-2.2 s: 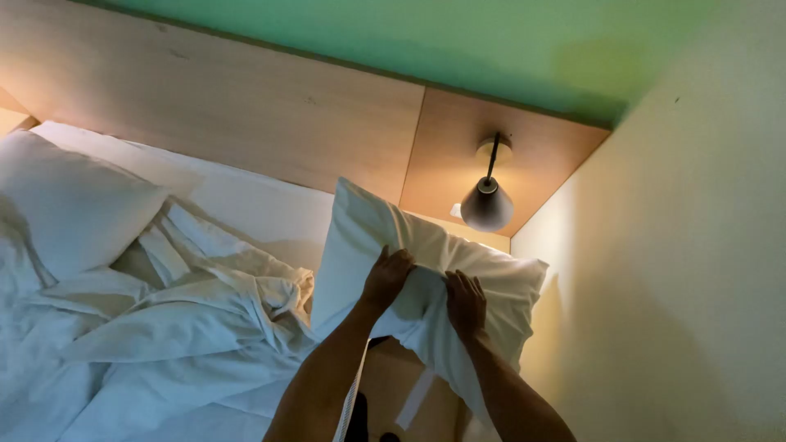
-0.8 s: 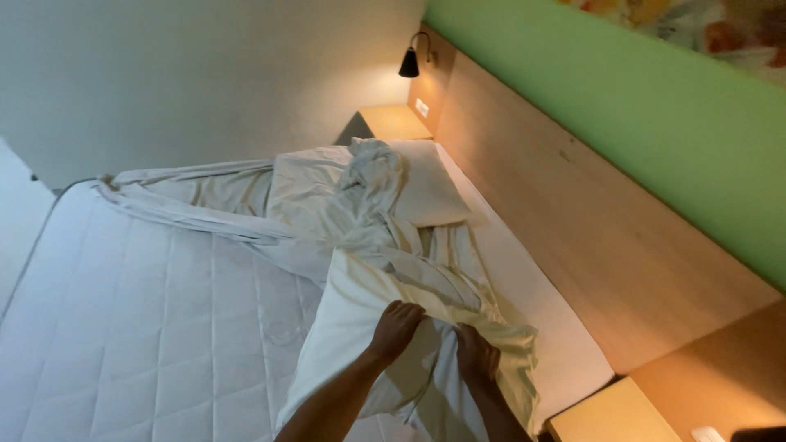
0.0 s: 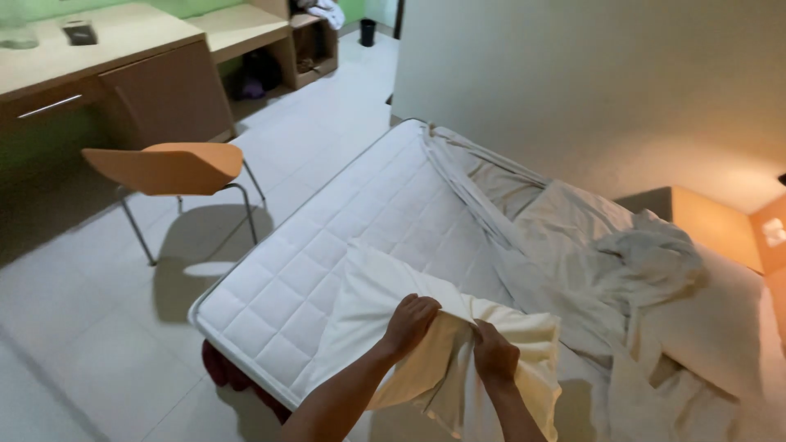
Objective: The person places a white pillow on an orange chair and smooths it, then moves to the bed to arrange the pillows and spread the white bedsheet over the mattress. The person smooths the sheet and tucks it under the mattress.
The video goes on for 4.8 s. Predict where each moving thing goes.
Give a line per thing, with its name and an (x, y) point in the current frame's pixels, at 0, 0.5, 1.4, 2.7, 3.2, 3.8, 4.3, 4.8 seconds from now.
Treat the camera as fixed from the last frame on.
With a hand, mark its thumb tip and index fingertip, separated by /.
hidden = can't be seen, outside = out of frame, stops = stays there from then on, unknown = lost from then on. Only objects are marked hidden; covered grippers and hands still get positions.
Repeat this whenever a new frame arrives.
white pillow: (436, 344) (304, 302) (182, 278) (48, 177) (36, 110) (107, 77) (151, 50) (157, 49)
left hand: (435, 315)/(437, 310) (303, 271)/(301, 270) (151, 249)/(149, 247) (25, 148)/(21, 145) (28, 69)/(23, 74) (104, 34)/(103, 40) (138, 23)/(137, 29) (145, 18)/(145, 24)
right hand: (476, 326)/(477, 320) (343, 274)/(343, 269) (196, 235)/(198, 233) (82, 144)/(81, 141) (83, 79)/(85, 75) (143, 44)/(149, 45) (171, 27)/(174, 28) (178, 23)/(179, 23)

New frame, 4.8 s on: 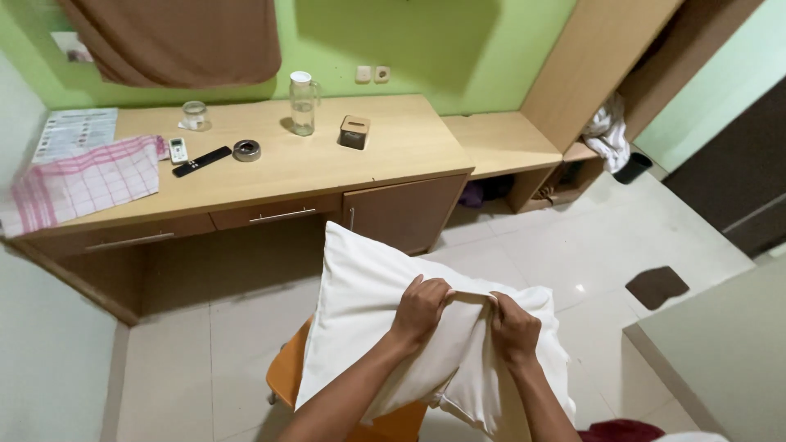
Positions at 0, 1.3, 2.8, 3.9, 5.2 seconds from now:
white pillow: (440, 338) (394, 306) (375, 332) (366, 364) (356, 366)
left hand: (453, 293)/(446, 296) (435, 268)/(431, 271) (437, 312)/(436, 316) (390, 342)/(379, 356) (433, 392)/(447, 415)
right hand: (492, 298)/(492, 293) (441, 249)/(437, 246) (418, 287)/(415, 288) (388, 342)/(372, 357) (325, 313)/(304, 310)

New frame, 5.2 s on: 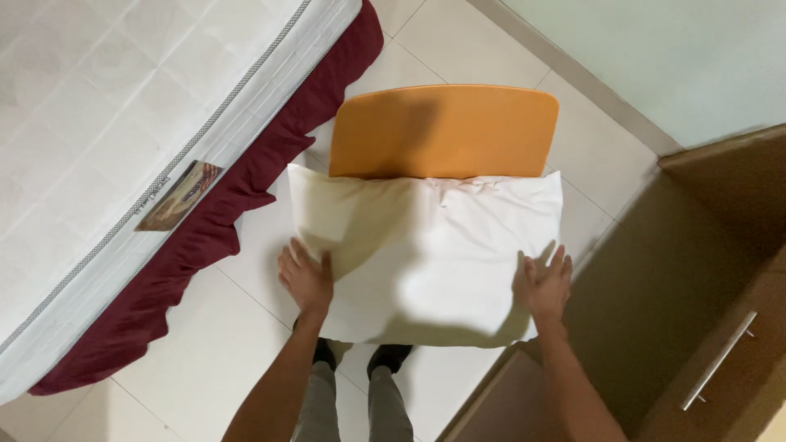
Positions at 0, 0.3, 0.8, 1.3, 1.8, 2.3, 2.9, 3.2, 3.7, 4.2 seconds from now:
white pillow: (427, 258) (424, 259) (426, 257) (431, 256) (431, 256) (431, 256) (431, 256) (431, 256) (431, 256) (448, 251)
orange chair: (442, 138) (442, 138) (442, 138) (442, 138) (442, 138) (429, 134) (457, 117) (491, 107) (516, 102) (515, 116)
left hand: (329, 253)/(301, 239) (423, 256)/(424, 228) (342, 245)/(336, 216) (344, 212)/(334, 174) (354, 154)/(335, 117) (403, 98)/(395, 90) (435, 71)/(427, 72) (478, 54)/(469, 53) (472, 160)/(475, 110) (445, 235)/(449, 194)
right hand: (524, 258)/(551, 246) (417, 261)/(423, 231) (496, 247)/(523, 223) (492, 320)/(530, 309) (464, 199)/(490, 161) (445, 98)/(455, 80) (481, 81)/(492, 76) (523, 70)/(532, 64) (510, 171)/(542, 131) (437, 246)/(463, 204)

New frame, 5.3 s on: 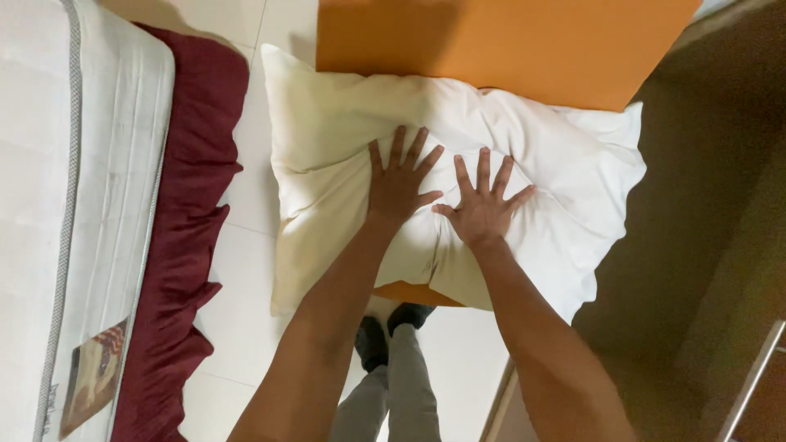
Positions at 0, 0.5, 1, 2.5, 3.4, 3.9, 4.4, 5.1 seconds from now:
white pillow: (448, 190) (496, 153) (550, 114) (669, 32) (703, 35) (703, 35) hidden hidden
orange chair: (491, 52) outside outside outside outside hidden hidden hidden
left hand: (440, 196)/(440, 145) (507, 139)/(515, 83) (572, 88)/(591, 28) outside (535, 108)/(503, 56) (427, 202)/(397, 186) (304, 298)/(260, 304) outside
right hand: (434, 210)/(459, 157) (502, 150)/(535, 97) (567, 100)/(607, 46) (763, 9)/outside (671, 119)/(709, 73) unknown

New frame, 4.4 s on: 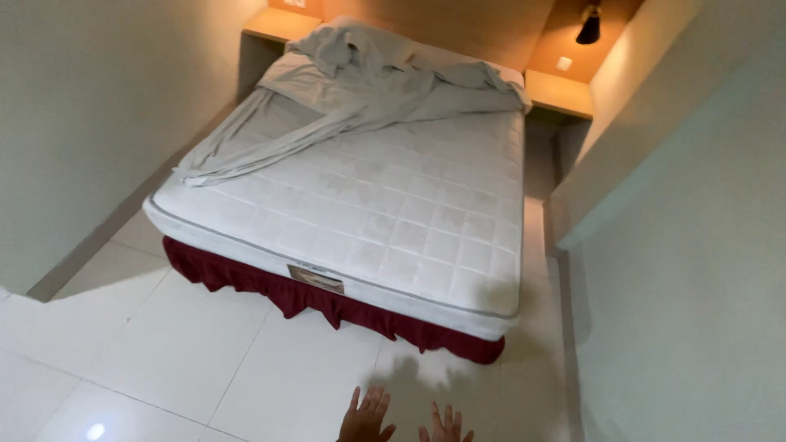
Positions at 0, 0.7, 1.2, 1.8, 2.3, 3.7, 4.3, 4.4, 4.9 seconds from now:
left hand: (393, 426)/(385, 394) (246, 314)/(210, 294) (149, 237)/(107, 220) (75, 184)/(54, 177) (28, 166)/(10, 155) (70, 112)/(60, 99) (63, 85)/(60, 76) (67, 85)/(64, 77) (94, 76)/(95, 68)
right hand: (421, 427)/(436, 406) (254, 298)/(262, 273) (161, 228)/(173, 206) (87, 179)/(94, 158) (52, 166)/(65, 145) (80, 109)/(100, 97) (70, 83)/(95, 77) (70, 82)/(96, 75) (94, 71)/(118, 66)

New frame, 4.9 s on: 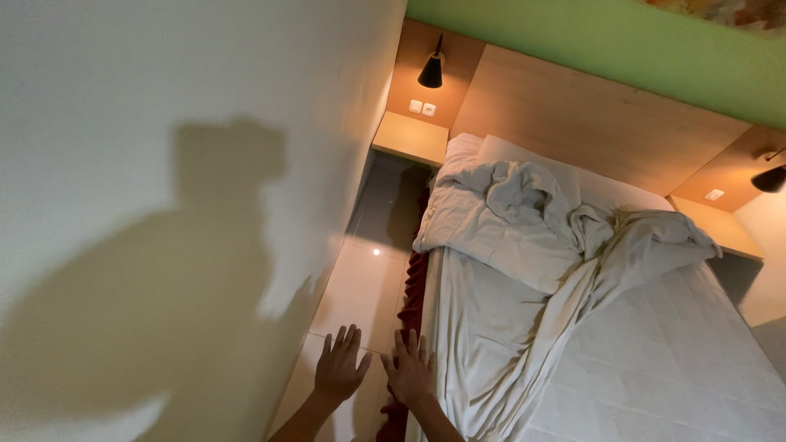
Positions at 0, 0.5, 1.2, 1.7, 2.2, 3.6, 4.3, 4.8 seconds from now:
left hand: (369, 354)/(354, 330) (395, 286)/(383, 268) (409, 227)/(404, 215) (424, 208)/(420, 197) (445, 182)/(441, 173) (472, 143)/(473, 134) (498, 138)/(502, 130) (508, 141)/(513, 135)
right hand: (382, 356)/(399, 332) (409, 291)/(425, 272) (423, 231)/(436, 223) (435, 207)/(448, 202) (453, 182)/(466, 177) (477, 143)/(492, 140) (502, 135)/(516, 133) (510, 139)/(524, 138)

